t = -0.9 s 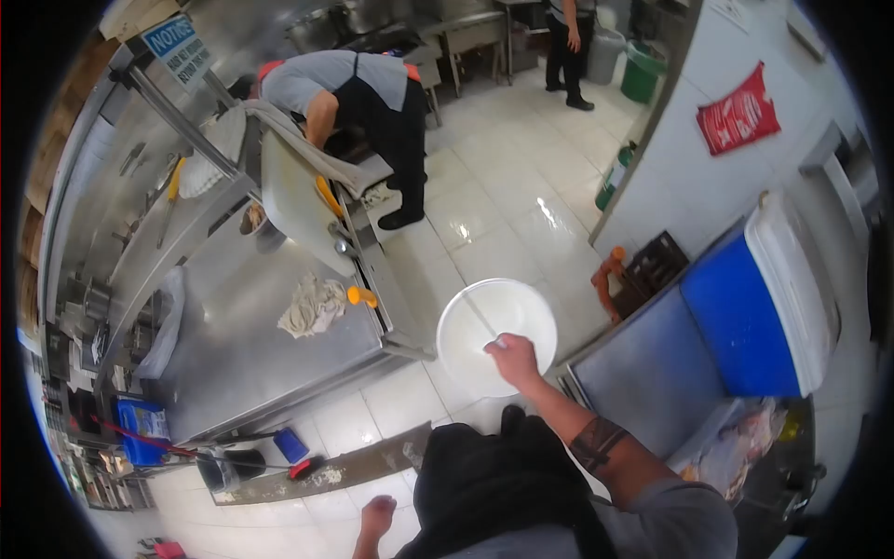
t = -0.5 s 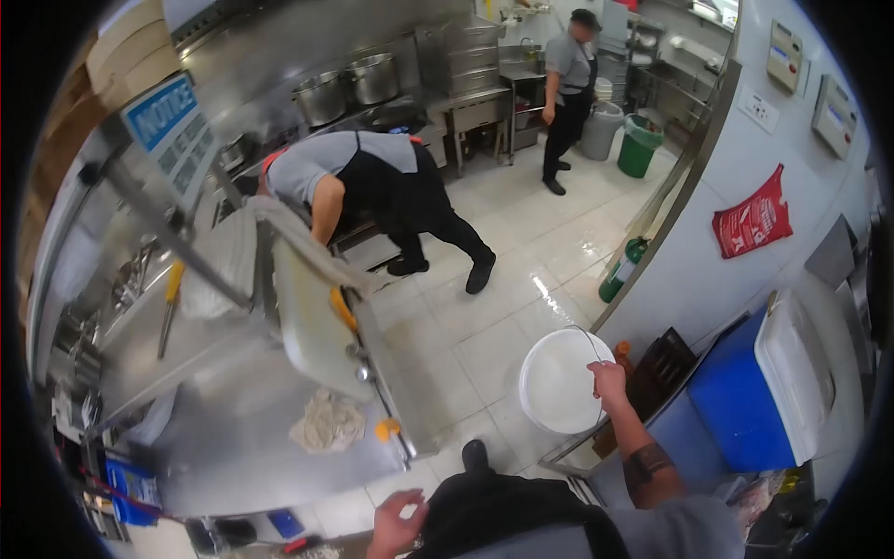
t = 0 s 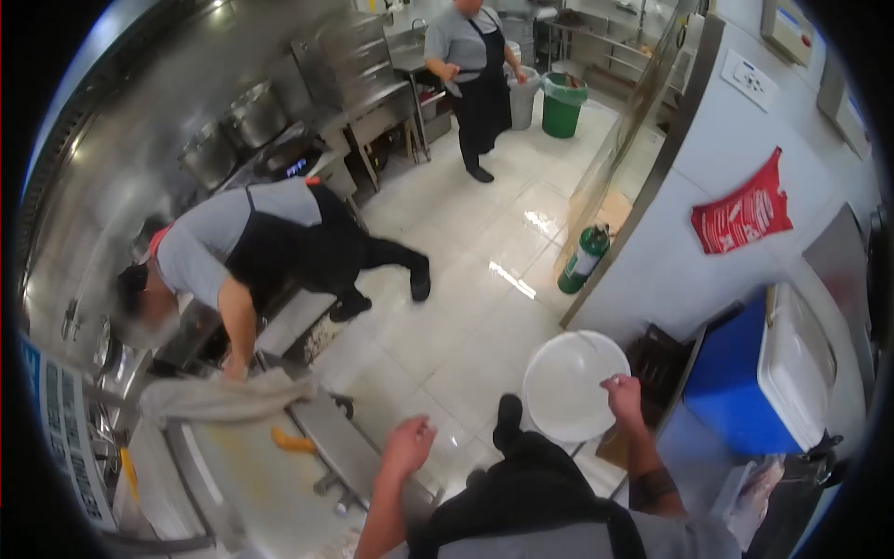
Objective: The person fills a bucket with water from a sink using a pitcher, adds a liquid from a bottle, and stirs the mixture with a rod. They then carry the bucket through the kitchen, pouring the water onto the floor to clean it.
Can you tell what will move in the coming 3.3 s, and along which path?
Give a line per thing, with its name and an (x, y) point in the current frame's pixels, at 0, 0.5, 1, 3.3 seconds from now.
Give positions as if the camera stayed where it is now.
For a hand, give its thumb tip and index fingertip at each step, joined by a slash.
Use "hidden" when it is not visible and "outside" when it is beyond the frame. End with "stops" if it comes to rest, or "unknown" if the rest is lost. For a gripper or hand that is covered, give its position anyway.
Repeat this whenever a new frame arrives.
white plastic bucket: (576, 386) (528, 266) (525, 175) (632, 73)
left hand: (434, 429)/(427, 420) (311, 318)/(308, 319) (398, 252)/(396, 260) (545, 88)/(541, 91)
right hand: (606, 385)/(607, 389) (542, 251)/(549, 256) (543, 170)/(551, 179) (644, 71)/(644, 72)

